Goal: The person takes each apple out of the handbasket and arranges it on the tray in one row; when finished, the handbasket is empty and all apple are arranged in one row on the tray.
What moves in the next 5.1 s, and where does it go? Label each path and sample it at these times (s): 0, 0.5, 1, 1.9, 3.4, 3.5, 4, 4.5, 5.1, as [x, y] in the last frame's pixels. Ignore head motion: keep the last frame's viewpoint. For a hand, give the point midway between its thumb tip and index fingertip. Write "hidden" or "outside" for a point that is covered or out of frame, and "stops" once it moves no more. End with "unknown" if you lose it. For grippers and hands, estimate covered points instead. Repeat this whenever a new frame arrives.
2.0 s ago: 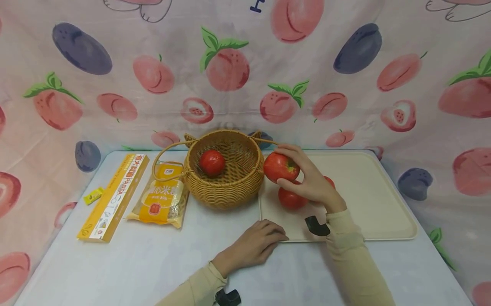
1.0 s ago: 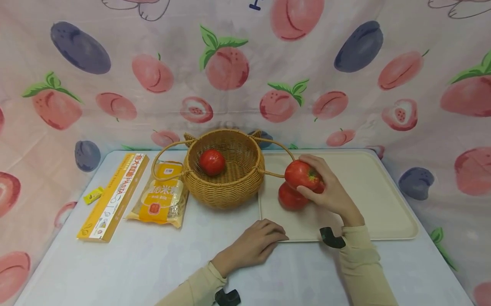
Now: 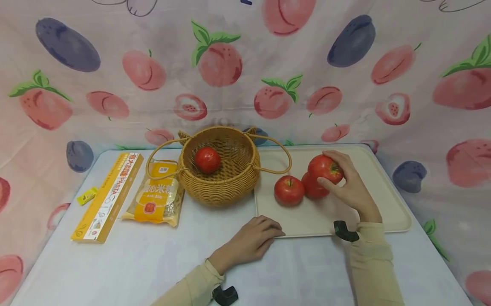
red apple: [325, 170] [336, 171] [344, 173] [346, 177] stops
right hand: [322, 167] [332, 165] [341, 166] [345, 168] [345, 166] [345, 164] [331, 162] [298, 158] [262, 156]

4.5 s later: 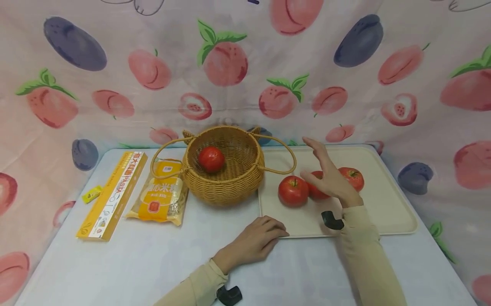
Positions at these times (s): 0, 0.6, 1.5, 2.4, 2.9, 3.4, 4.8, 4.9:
red apple: [212, 159] [212, 159] [212, 159] [212, 159] [212, 164] [210, 172] [215, 179] [214, 179]
right hand: [303, 158] [267, 156] [239, 156] [217, 159] [213, 160] [212, 170] [212, 182] [211, 182]

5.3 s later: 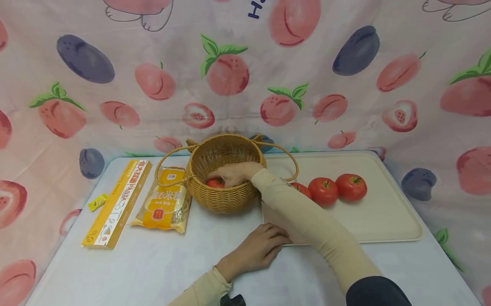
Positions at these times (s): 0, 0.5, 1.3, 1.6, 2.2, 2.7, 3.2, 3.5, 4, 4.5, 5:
red apple: [216, 184] [213, 180] [221, 170] [227, 164] [251, 152] [274, 152] [295, 162] [302, 169] [309, 178] [313, 181] [326, 179]
right hand: [211, 187] [208, 184] [213, 173] [218, 165] [243, 148] [268, 148] [292, 158] [298, 165] [305, 173] [308, 176] [321, 173]

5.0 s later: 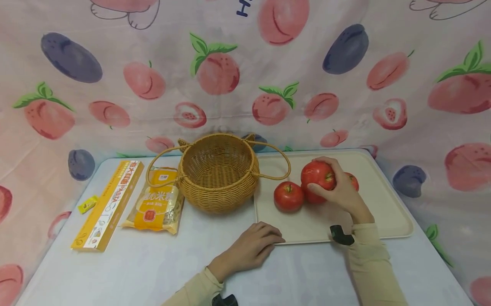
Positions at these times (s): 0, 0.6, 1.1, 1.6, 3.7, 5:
red apple: [318, 178] [332, 171] [342, 172] [355, 171] [373, 180] hidden
right hand: [313, 172] [329, 165] [339, 165] [352, 162] [376, 171] unknown

